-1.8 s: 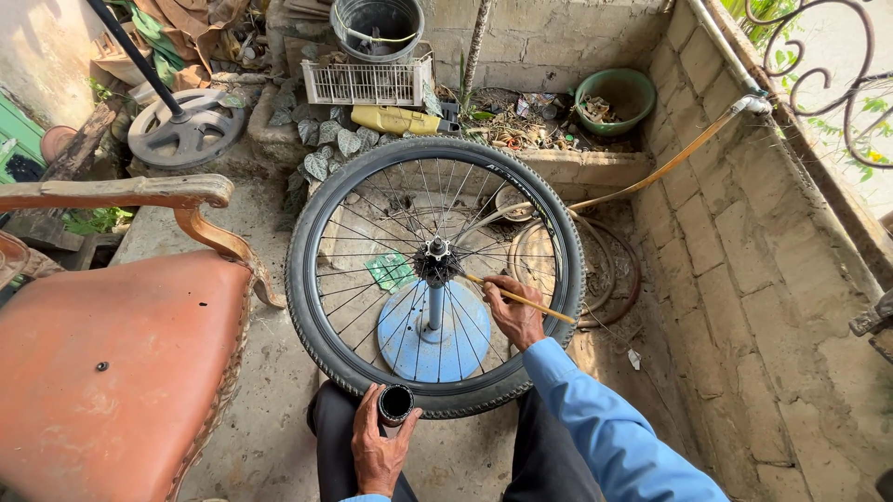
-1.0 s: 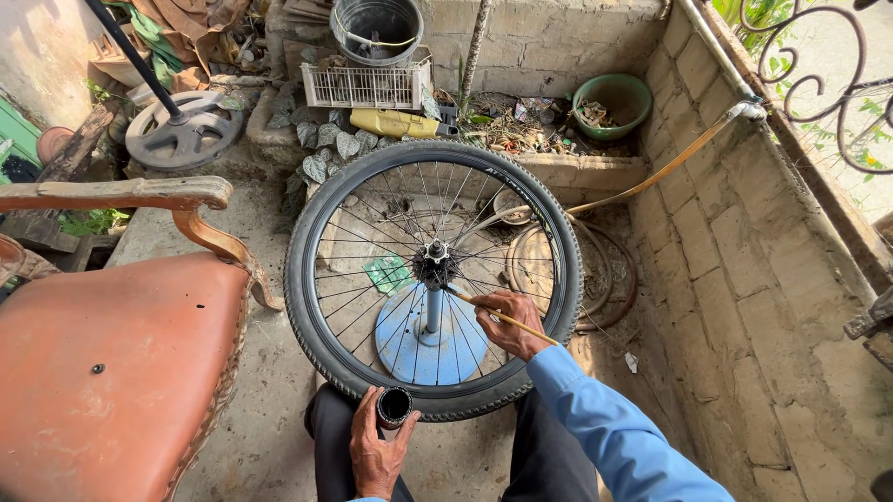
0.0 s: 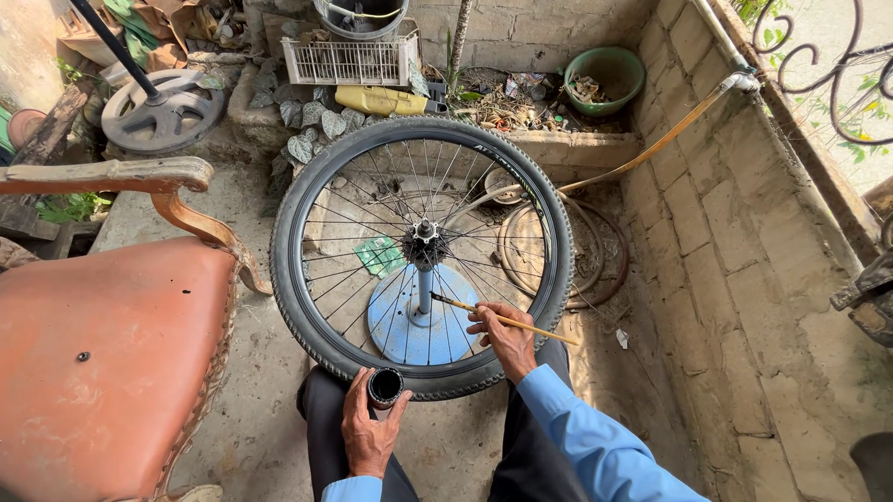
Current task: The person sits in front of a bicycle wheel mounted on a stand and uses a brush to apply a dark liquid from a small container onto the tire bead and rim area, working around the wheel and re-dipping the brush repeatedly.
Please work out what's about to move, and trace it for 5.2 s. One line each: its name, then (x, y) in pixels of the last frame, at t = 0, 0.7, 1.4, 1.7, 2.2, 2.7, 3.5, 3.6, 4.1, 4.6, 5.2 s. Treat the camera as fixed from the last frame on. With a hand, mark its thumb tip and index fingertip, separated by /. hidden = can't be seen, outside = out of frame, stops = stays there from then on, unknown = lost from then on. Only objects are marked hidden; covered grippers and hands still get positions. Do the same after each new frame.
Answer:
wooden-handled paintbrush: (504, 319) (510, 360) (497, 352) (473, 319) (478, 325) (603, 355) (585, 299) (585, 307) (586, 320) (619, 343) (545, 400)
right hand: (481, 303)/(475, 301) (488, 346)/(479, 348) (472, 346)/(470, 344) (453, 315)/(454, 323) (454, 322)/(455, 325) (580, 320)/(573, 305) (562, 265)/(571, 261) (559, 274)/(567, 270) (558, 286)/(572, 272) (595, 312)/(580, 296) (505, 391)/(498, 380)

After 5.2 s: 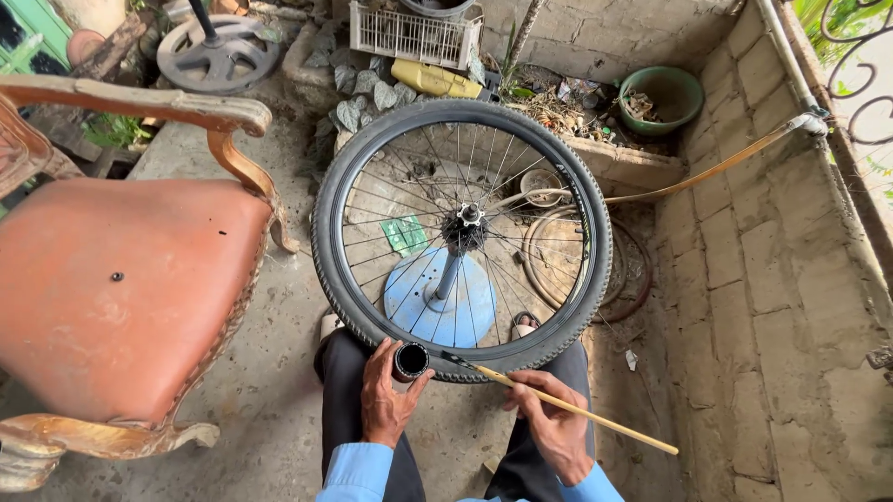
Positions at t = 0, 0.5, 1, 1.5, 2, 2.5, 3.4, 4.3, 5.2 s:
wooden-handled paintbrush: (558, 403) (514, 386) (511, 381) (545, 389) (524, 311) (506, 316) (464, 347) (485, 364) (488, 356)
small container of dark liquid: (410, 363) (423, 363) (428, 364) (420, 366) (404, 372) stops
right hand: (519, 387)/(513, 376) (468, 375)/(464, 367) (466, 375)/(464, 366) (502, 380)/(494, 371) (501, 294)/(500, 288) (483, 302)/(479, 298) (452, 333)/(453, 327) (466, 349)/(459, 343) (467, 349)/(459, 346)

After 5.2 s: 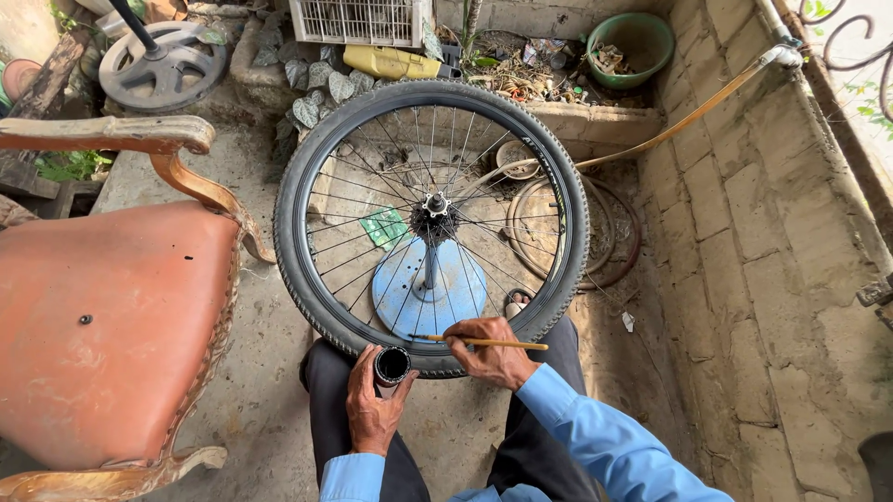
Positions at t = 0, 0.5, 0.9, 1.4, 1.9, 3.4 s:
wooden-handled paintbrush: (479, 342) (479, 339) (473, 335) (475, 321) (468, 336) (483, 287)
right hand: (456, 338)/(448, 336) (458, 340)/(451, 338) (452, 336)/(446, 335) (451, 324)/(445, 322) (448, 327)/(443, 327) (459, 279)/(457, 269)

